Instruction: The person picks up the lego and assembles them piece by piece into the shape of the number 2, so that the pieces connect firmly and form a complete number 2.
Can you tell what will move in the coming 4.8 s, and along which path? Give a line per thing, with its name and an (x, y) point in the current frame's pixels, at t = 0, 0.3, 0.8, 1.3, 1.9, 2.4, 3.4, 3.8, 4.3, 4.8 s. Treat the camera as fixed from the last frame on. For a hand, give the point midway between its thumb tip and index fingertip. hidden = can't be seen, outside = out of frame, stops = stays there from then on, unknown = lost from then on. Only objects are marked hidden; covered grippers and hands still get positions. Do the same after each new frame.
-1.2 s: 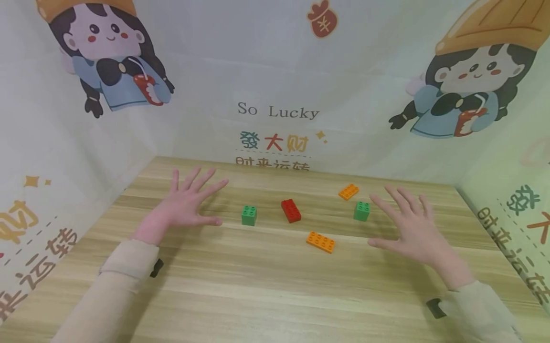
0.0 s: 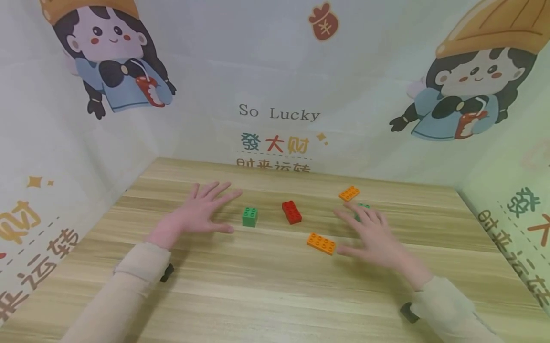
flat orange lego plate: (321, 244) (321, 244) (321, 244) (321, 244) (321, 244) (321, 244) (321, 243) (318, 244) (312, 246) (307, 248)
left hand: (234, 207) (237, 210) (242, 212) stops
right hand: (325, 225) (320, 228) (315, 233) (313, 237) (313, 238) (315, 239) (316, 240) (313, 241) (307, 243) (302, 244)

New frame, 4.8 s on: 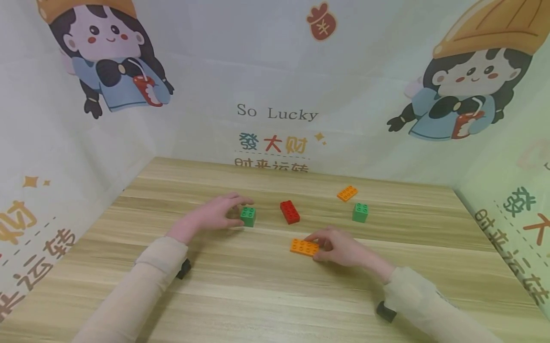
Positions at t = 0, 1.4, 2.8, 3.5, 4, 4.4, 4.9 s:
green square lego brick: (247, 216) (247, 217) (249, 218) (260, 223) (270, 229) (278, 235) (285, 238)
left hand: (245, 210) (246, 211) (248, 213) (257, 217) (266, 223) (276, 228) (281, 231)

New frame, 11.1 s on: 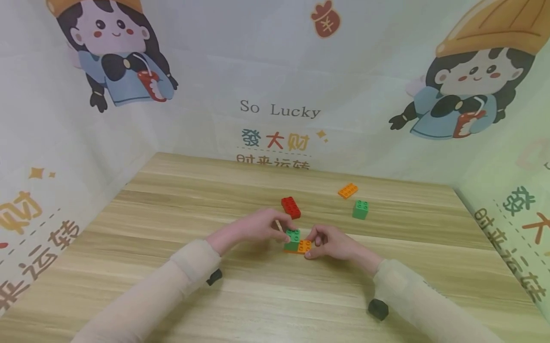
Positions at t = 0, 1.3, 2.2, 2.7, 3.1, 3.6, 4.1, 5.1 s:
left hand: (285, 233) (286, 234) (285, 233) (285, 232) (285, 232) (285, 232) (286, 232) (286, 207)

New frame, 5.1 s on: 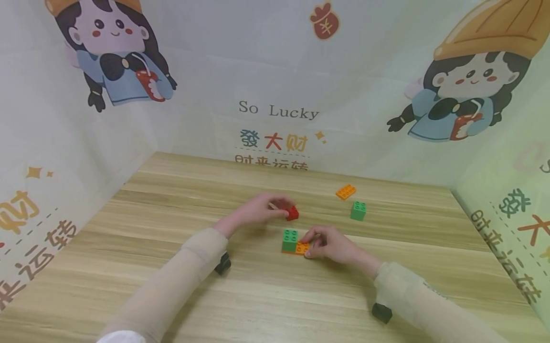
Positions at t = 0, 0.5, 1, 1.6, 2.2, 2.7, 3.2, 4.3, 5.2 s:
red rectangular lego brick: (290, 212) (290, 212) (290, 212) (288, 211) (282, 211) (279, 212) (278, 214) (275, 215) (281, 215)
left hand: (284, 208) (284, 204) (283, 205) (283, 207) (275, 207) (271, 208) (270, 210) (265, 211) (272, 212)

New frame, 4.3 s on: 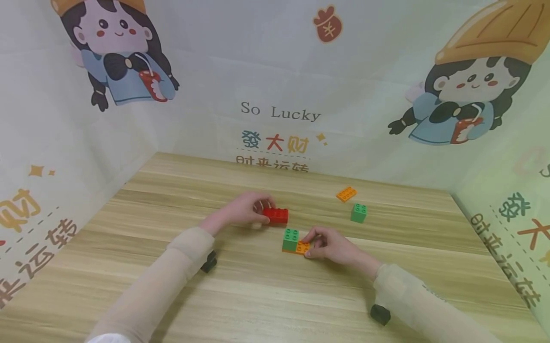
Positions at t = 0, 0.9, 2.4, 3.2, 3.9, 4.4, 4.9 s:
red rectangular lego brick: (276, 215) (282, 216) (291, 220) (295, 222) (296, 228) stops
left hand: (266, 212) (273, 213) (279, 215) (283, 216) (284, 223) stops

